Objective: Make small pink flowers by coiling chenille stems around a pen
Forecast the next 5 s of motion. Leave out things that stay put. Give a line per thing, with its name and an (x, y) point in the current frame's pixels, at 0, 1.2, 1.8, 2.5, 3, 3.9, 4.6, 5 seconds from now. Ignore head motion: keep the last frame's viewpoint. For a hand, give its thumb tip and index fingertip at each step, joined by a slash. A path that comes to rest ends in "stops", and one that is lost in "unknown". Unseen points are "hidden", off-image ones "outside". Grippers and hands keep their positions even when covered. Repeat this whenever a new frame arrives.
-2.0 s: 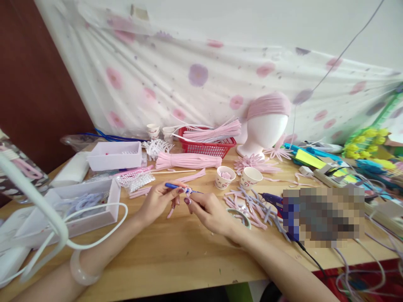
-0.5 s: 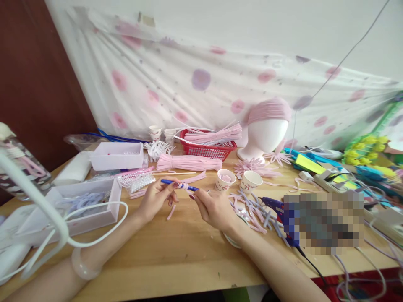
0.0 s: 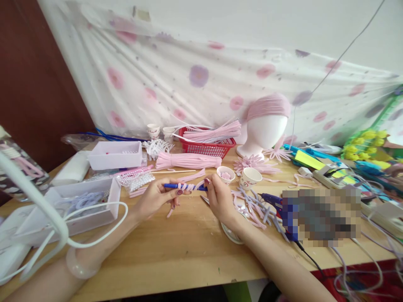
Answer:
blue pen: (188, 187) (193, 185) (195, 188) (196, 191) (195, 192) (194, 190) (191, 190) (185, 181)
pink chenille stem flower piece: (184, 187) (188, 186) (192, 189) (189, 191) (190, 194) (188, 193) (183, 192) (177, 184)
left hand: (186, 192)/(184, 186) (187, 192)/(187, 189) (188, 193)/(189, 193) (189, 193)/(184, 187) (189, 196)/(184, 193) (188, 195)/(187, 188) (186, 192)/(188, 191) (181, 184)/(179, 189)

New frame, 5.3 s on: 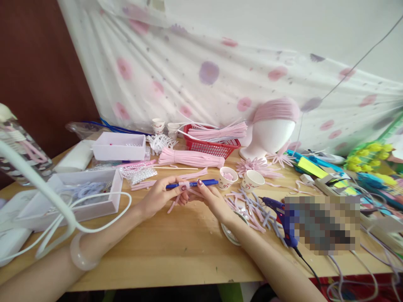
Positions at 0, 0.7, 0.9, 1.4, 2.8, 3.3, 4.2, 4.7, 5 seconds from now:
blue pen: (192, 185) (198, 189) (200, 189) (201, 187) (204, 189) (204, 184) (205, 189) stops
pink chenille stem flower piece: (183, 186) (192, 190) (192, 188) (193, 185) (204, 189) (201, 184) (193, 191) stops
left hand: (189, 186)/(186, 190) (193, 192)/(194, 187) (190, 187)/(189, 187) (188, 189)/(188, 188) (183, 201)/(195, 203) (182, 196)/(191, 196) (193, 194)/(190, 193) (192, 196)/(187, 187) (191, 197)/(187, 190)
right hand: (198, 181)/(185, 195) (198, 188)/(200, 196) (199, 188)/(199, 194) (201, 183)/(200, 196) (204, 180)/(214, 199) (206, 177)/(212, 193) (200, 186)/(199, 200) (204, 182)/(199, 198) (203, 183)/(198, 198)

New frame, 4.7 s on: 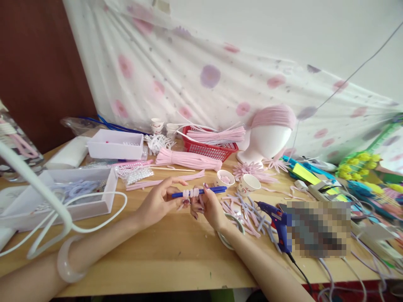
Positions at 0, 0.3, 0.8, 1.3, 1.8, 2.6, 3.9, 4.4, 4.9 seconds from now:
blue pen: (199, 192) (199, 193) (199, 194) (197, 193) (195, 197) (194, 203) (187, 201) stops
pink chenille stem flower piece: (191, 194) (190, 194) (190, 196) (189, 192) (181, 203) (170, 193) (187, 218) (185, 217) (188, 200)
left hand: (189, 198)/(184, 189) (188, 199)/(183, 192) (187, 202)/(189, 193) (187, 195)/(183, 190) (189, 208)/(188, 204) (180, 181)/(175, 188) (190, 217)/(198, 193) (187, 209)/(199, 189) (193, 210)/(192, 193)
right hand: (202, 185)/(195, 200) (201, 186)/(195, 201) (199, 185)/(193, 201) (194, 187)/(183, 186) (184, 197)/(178, 179) (201, 193)/(189, 186) (184, 209)/(182, 221) (182, 212)/(182, 224) (185, 206)/(182, 208)

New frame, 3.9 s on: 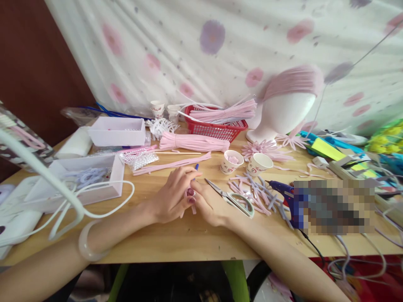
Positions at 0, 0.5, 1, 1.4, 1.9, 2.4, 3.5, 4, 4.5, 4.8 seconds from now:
pink chenille stem flower piece: (192, 200) (190, 199) (193, 182) (193, 181) (189, 183) (187, 182) (190, 176) (191, 177) (191, 181) (192, 180)
left hand: (194, 198)/(204, 175) (191, 191)/(205, 170) (199, 191)/(196, 175) (196, 186)/(194, 179) (191, 187)/(185, 183) (189, 180)/(183, 180) (193, 178)/(190, 175) (194, 177)/(194, 175) stops
right hand: (189, 191)/(188, 202) (188, 194)/(189, 205) (191, 188)/(188, 190) (192, 185)/(194, 185) (198, 187)/(192, 177) (196, 184)/(194, 184) (191, 181)/(197, 185) (193, 183)/(197, 186) stops

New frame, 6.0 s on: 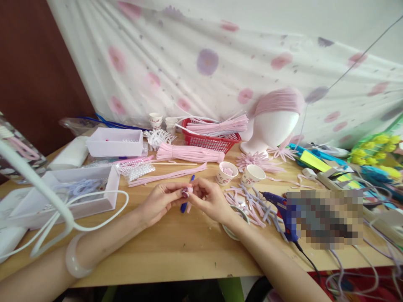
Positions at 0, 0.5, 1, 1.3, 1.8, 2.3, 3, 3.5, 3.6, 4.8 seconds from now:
pink chenille stem flower piece: (188, 192) (187, 194) (188, 201) (187, 198) (186, 196) (182, 206) (181, 192) (182, 189) (183, 189) (185, 192)
left hand: (189, 192)/(192, 186) (190, 192)/(190, 192) (191, 196)/(192, 202) (190, 196)/(187, 202) (186, 193)/(189, 199) (181, 202)/(182, 208) (184, 184)/(182, 191) (184, 180)/(183, 185) (185, 181)/(184, 185) (189, 191)/(187, 194)
right hand: (185, 194)/(189, 194) (185, 196)/(194, 195) (190, 191)/(193, 200) (193, 188)/(197, 196) (189, 187)/(193, 203) (192, 202)/(192, 219) (186, 193)/(182, 207) (188, 193)/(180, 199) (189, 191)/(180, 188) (190, 197)/(192, 204)

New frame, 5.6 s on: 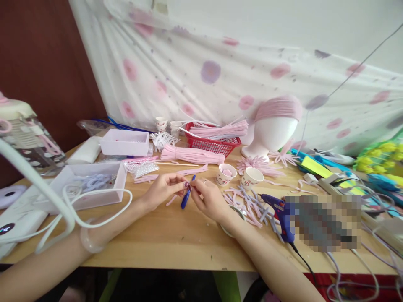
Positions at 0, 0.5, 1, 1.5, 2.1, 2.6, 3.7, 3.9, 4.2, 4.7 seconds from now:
left hand: (190, 184)/(189, 186) (185, 182)/(188, 179) (183, 181)/(186, 181) (184, 183)/(187, 176) (185, 183)/(187, 176) (184, 182)/(186, 175) (183, 192)/(189, 193) (184, 190)/(182, 198) (184, 193)/(181, 201) (190, 187)/(188, 196)

